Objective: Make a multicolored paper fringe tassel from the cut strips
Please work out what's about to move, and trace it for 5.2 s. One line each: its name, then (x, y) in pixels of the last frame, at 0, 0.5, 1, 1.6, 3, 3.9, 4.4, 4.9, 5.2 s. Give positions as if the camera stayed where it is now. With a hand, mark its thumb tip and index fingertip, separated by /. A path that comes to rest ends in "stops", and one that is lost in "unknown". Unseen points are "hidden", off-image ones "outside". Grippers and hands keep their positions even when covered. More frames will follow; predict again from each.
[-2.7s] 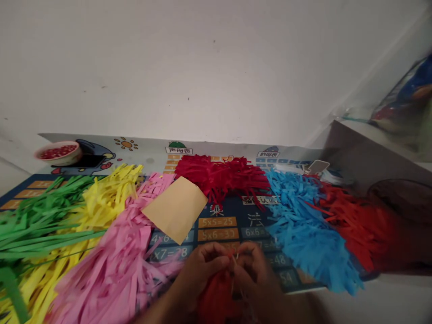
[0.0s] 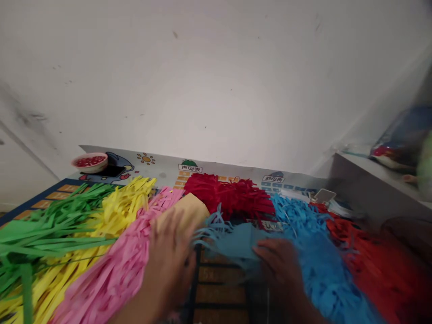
blue fringed paper sheet: (238, 241) (239, 246) (234, 263) (229, 262) (230, 259) (231, 254) stops
left hand: (198, 249)/(208, 230) (223, 248)/(230, 238) (215, 283)/(225, 271) (214, 264)/(214, 269) (222, 275)/(221, 265) (219, 247)/(215, 252) (223, 256)/(222, 255) (219, 253)/(220, 254) (221, 252)/(218, 254)
right hand: (262, 250)/(254, 246) (226, 285)/(222, 266) unknown

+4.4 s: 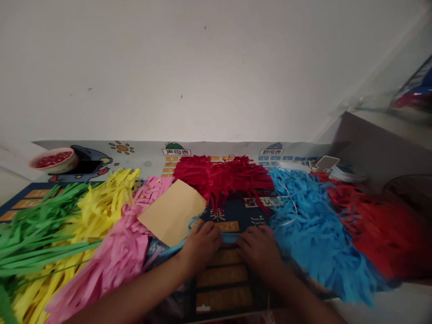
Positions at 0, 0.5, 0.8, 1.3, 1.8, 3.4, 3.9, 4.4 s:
blue fringed paper sheet: (230, 238) (227, 239) (229, 237) (230, 238) (229, 236) (229, 283) (200, 257) (214, 269)
left hand: (219, 244)/(219, 242) (216, 240)/(216, 241) (217, 240)/(214, 242) (221, 244)/(222, 242) (221, 242)/(222, 241) (220, 267)/(227, 267) (196, 236)/(200, 241) (215, 243)/(214, 246)
right hand: (239, 242)/(239, 242) (239, 238)/(239, 242) (243, 234)/(245, 237) (240, 236)/(239, 237) (237, 236)/(237, 237) (229, 266)/(230, 260) (271, 206)/(266, 207) (282, 199)/(279, 200)

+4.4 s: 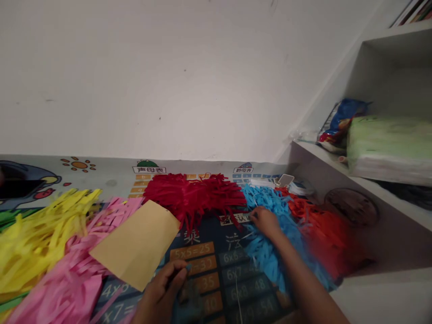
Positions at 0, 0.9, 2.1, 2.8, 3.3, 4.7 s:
white string: (238, 247) (238, 247) (238, 247) (238, 247) (253, 237) (195, 278)
blue fringed paper sheet: (188, 302) (198, 322) outside (202, 317) hidden outside
left hand: (191, 269)/(190, 274) (195, 298)/(200, 301) (196, 302)/(199, 304) (196, 293)/(199, 296) unknown
right hand: (256, 216)/(253, 216) (204, 293)/(204, 288) (204, 297)/(201, 299) (206, 291)/(203, 296) (264, 208)/(262, 212) (200, 303)/(198, 315)

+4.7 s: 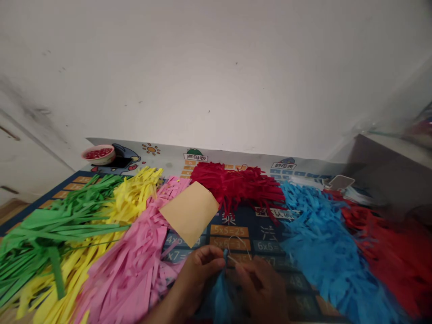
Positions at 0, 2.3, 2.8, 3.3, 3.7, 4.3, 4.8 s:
white string: (238, 241) hidden (325, 258) stops
dark red fringed paper sheet: hidden (230, 185) (234, 192) (238, 255) (234, 259) (234, 254) (238, 263)
left hand: (227, 264)/(222, 259) (233, 170)/(235, 171) (200, 206)/(218, 196) (240, 270)/(242, 257) (226, 273)/(228, 264) (190, 242)/(202, 229) (230, 280)/(228, 272)
right hand: (239, 265)/(236, 274) (231, 194)/(226, 190) (267, 196)/(251, 186) (318, 263)/(323, 245) (256, 263)/(242, 257) (265, 272)/(250, 262) (258, 280)/(248, 270)

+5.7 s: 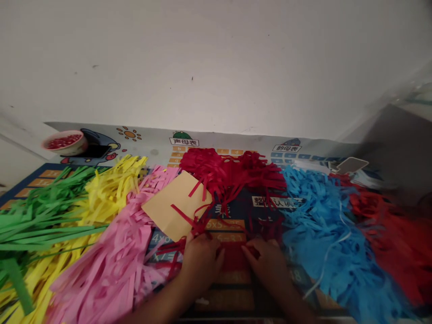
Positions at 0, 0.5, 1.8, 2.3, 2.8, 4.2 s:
dark red fringed paper sheet: (234, 257) (236, 255) (234, 247) stops
left hand: (221, 247)/(217, 252) (232, 272)/(227, 262) (220, 243)/(217, 250) (231, 257)/(225, 251) (232, 258)/(228, 244) (219, 250)/(219, 254)
right hand: (244, 243)/(245, 250) (254, 275)/(241, 266) (245, 240)/(251, 246) (243, 249)/(242, 252) (243, 247)/(243, 244) (248, 249)/(250, 252)

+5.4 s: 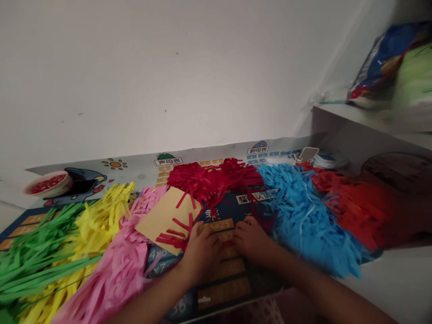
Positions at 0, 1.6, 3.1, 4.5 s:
dark red fringed paper sheet: (227, 243) (224, 237) (204, 274) (220, 281)
right hand: (232, 241)/(234, 242) (231, 247)/(232, 250) (257, 201)/(253, 201) (226, 266)/(224, 264)

